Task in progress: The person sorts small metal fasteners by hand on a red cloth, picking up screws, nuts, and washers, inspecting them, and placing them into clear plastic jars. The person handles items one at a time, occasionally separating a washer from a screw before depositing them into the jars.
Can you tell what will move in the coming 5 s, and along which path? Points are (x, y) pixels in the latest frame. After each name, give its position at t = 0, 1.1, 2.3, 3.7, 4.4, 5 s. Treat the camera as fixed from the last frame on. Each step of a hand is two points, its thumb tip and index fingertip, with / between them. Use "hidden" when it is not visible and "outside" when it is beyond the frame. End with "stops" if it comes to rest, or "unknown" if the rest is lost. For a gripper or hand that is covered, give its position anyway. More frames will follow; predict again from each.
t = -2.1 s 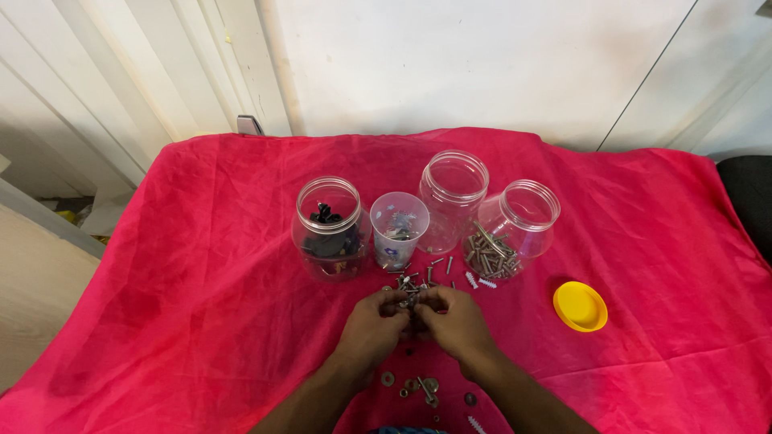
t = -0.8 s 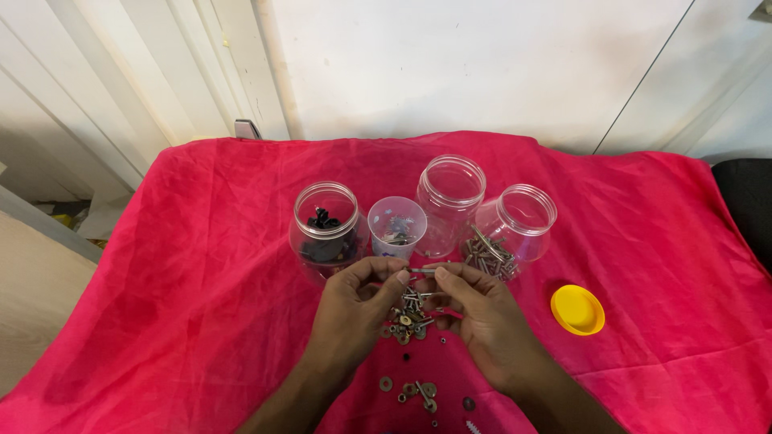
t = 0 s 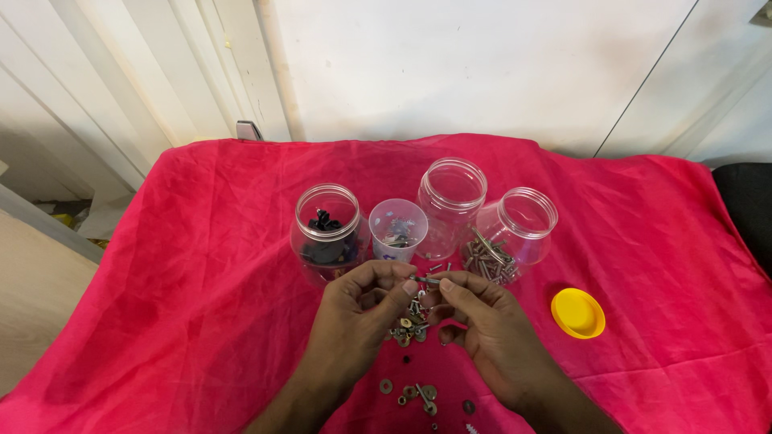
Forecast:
small silver screw: (426, 280) (453, 282) (454, 270) (530, 213) hidden hidden
left hand: (411, 287)/(416, 275) (443, 293)/(444, 283) (437, 274)/(434, 252) (514, 241)/(513, 199) (455, 281)/(461, 247) (397, 329)/(374, 293)
right hand: (449, 284)/(435, 284) (458, 281)/(428, 292) (472, 278)/(473, 268) (550, 231)/(546, 216) (489, 273)/(472, 272) (419, 311)/(437, 297)

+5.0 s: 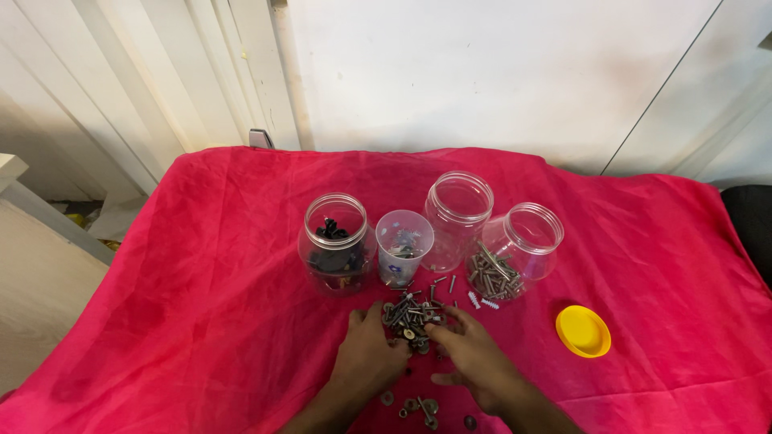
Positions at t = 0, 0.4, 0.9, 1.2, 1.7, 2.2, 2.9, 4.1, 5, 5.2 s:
silver screw with wide head: hidden hidden hidden (420, 320) (423, 312) (430, 311) (447, 289) (450, 297) (449, 300) (441, 303)
left hand: (403, 342)/(381, 305) (412, 328)/(405, 313) (416, 336)/(417, 319) (420, 337)/(425, 313) (420, 326)/(423, 307) (426, 320)/(424, 308) (435, 291)/(436, 288) (434, 298)/(453, 302) (440, 307)/(440, 283) (444, 318)/(444, 302)
right hand: (426, 326)/(444, 312) (418, 323)/(408, 316) (423, 325)/(411, 320) (421, 325)/(410, 313) (434, 314)/(428, 311) (439, 312)/(434, 308) (469, 303)/(464, 290) (451, 312)/(445, 294) (455, 315)/(446, 301) (453, 317)/(442, 302)

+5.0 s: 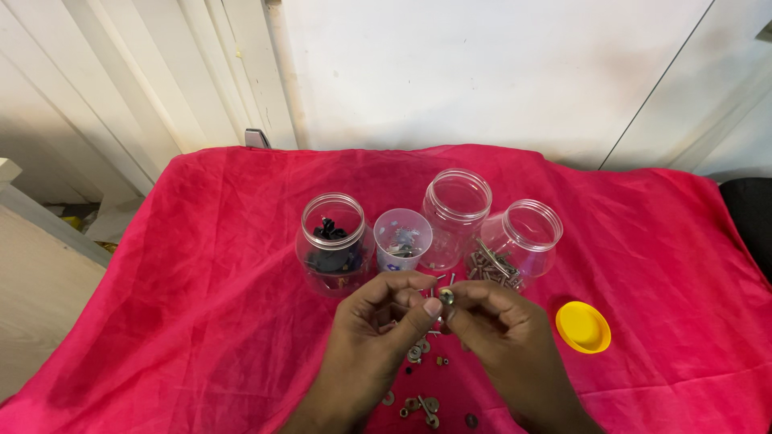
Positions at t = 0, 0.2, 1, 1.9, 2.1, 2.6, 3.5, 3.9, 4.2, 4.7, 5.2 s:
silver screw with wide head: (445, 298) (437, 301) (438, 300) (521, 229) (539, 220) hidden hidden hidden hidden hidden hidden
left hand: (436, 304)/(436, 280) (440, 316)/(440, 299) (425, 310)/(425, 306) (508, 254)/(509, 233) (529, 239)/(525, 215) (538, 230)/(527, 210) (396, 316)/(386, 292) (407, 309)/(406, 293) (409, 311)/(405, 290) (409, 316)/(407, 292) (408, 313)/(410, 296)
right hand: (451, 313)/(443, 298) (449, 315)/(438, 300) (456, 312)/(455, 297) (530, 265)/(529, 229) (548, 249)/(548, 219) (556, 235)/(544, 222) (448, 304)/(453, 286) (424, 317)/(418, 296) (422, 318)/(420, 300) (421, 314)/(415, 301) (428, 308)/(420, 299)

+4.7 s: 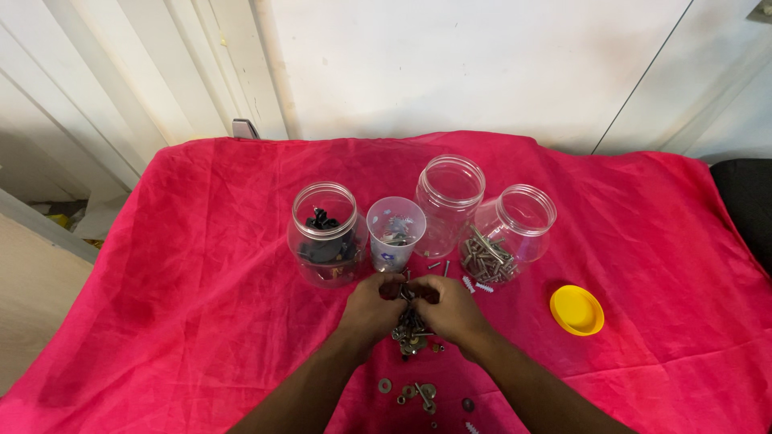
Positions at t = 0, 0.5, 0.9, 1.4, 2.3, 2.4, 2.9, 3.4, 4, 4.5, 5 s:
long silver screw: hidden (409, 289) (411, 284) (415, 283) (428, 284) (422, 285) (441, 289) (451, 285) (457, 279) (489, 252) (530, 200)
left hand: (403, 304)/(401, 280) (402, 301)/(403, 284) (410, 294)/(405, 282) (423, 294)/(417, 282) (428, 297)/(423, 282) (425, 299)/(418, 283) (422, 300)/(425, 289) (425, 294)/(426, 275) (439, 287)/(441, 283) (471, 256)/(472, 252) (513, 197)/(509, 193)
right hand: (415, 302)/(409, 289) (422, 296)/(414, 287) (421, 291)/(412, 284) (434, 284)/(420, 279) (440, 296)/(429, 287) (442, 294)/(429, 286) (471, 296)/(460, 288) (481, 294)/(467, 281) (485, 290)/(475, 275) (514, 265)/(512, 253) (550, 211)/(547, 206)

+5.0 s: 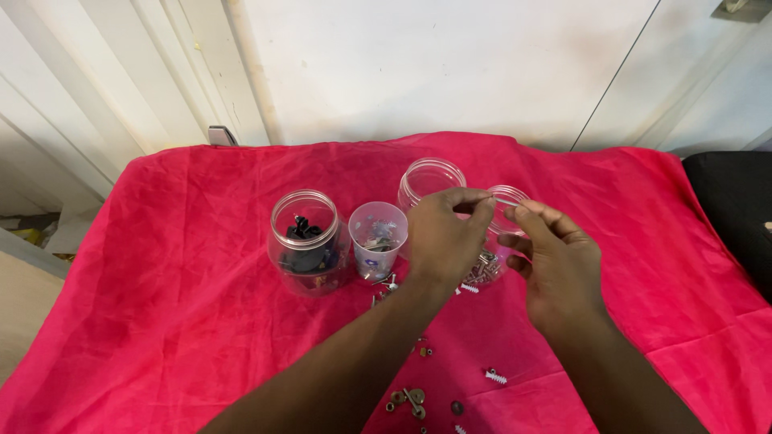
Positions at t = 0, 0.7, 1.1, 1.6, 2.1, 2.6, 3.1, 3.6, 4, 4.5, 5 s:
dome-headed metal screw: hidden hidden hidden hidden hidden hidden (382, 305) (395, 296) (408, 294) stops
left hand: (488, 200)/(484, 196) (488, 206)/(489, 198) (421, 240)/(423, 236) (389, 279)/(389, 271) (376, 324)/(366, 308) (381, 325)/(371, 303) (380, 316)/(376, 300) (384, 302)/(386, 305) (392, 306)/(391, 304) (398, 305)/(400, 306) (391, 299)/(399, 308)
right hand: (525, 212)/(522, 208) (524, 214)/(519, 209) (473, 237)/(463, 239) (416, 288)/(410, 272) (404, 320)/(398, 293) (394, 319)/(393, 309) (391, 308)/(387, 300) (409, 303)/(401, 291) (432, 302)/(421, 287) (442, 303)/(431, 284) (433, 306)/(427, 284)

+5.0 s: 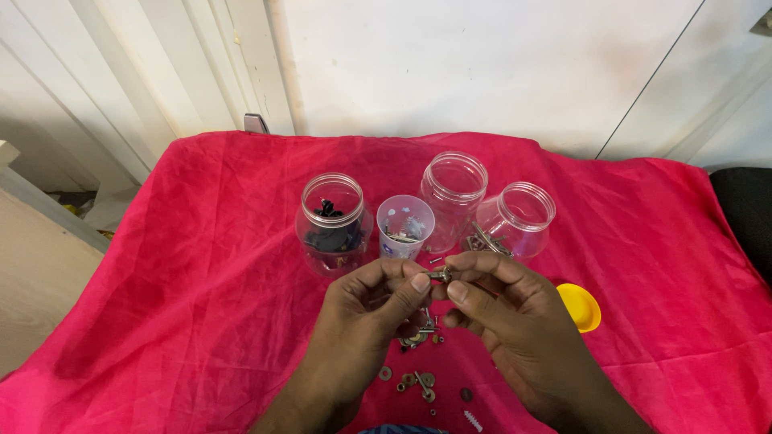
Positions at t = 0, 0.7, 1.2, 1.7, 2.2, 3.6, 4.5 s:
dome-headed metal screw: (440, 276) (440, 288) (451, 292) (450, 293) (443, 290) (480, 246) (536, 190)
left hand: (423, 278)/(430, 287) (429, 289)/(437, 303) (434, 293)/(450, 303) (427, 278)/(447, 311) (420, 278)/(446, 306) (462, 254)/(468, 258) (528, 199)/(528, 187)
right hand: (462, 288)/(456, 267) (443, 307)/(436, 287) (448, 315)/(454, 290) (451, 315)/(453, 290) (451, 315)/(443, 282) (494, 260)/(492, 244) (546, 196)/(542, 192)

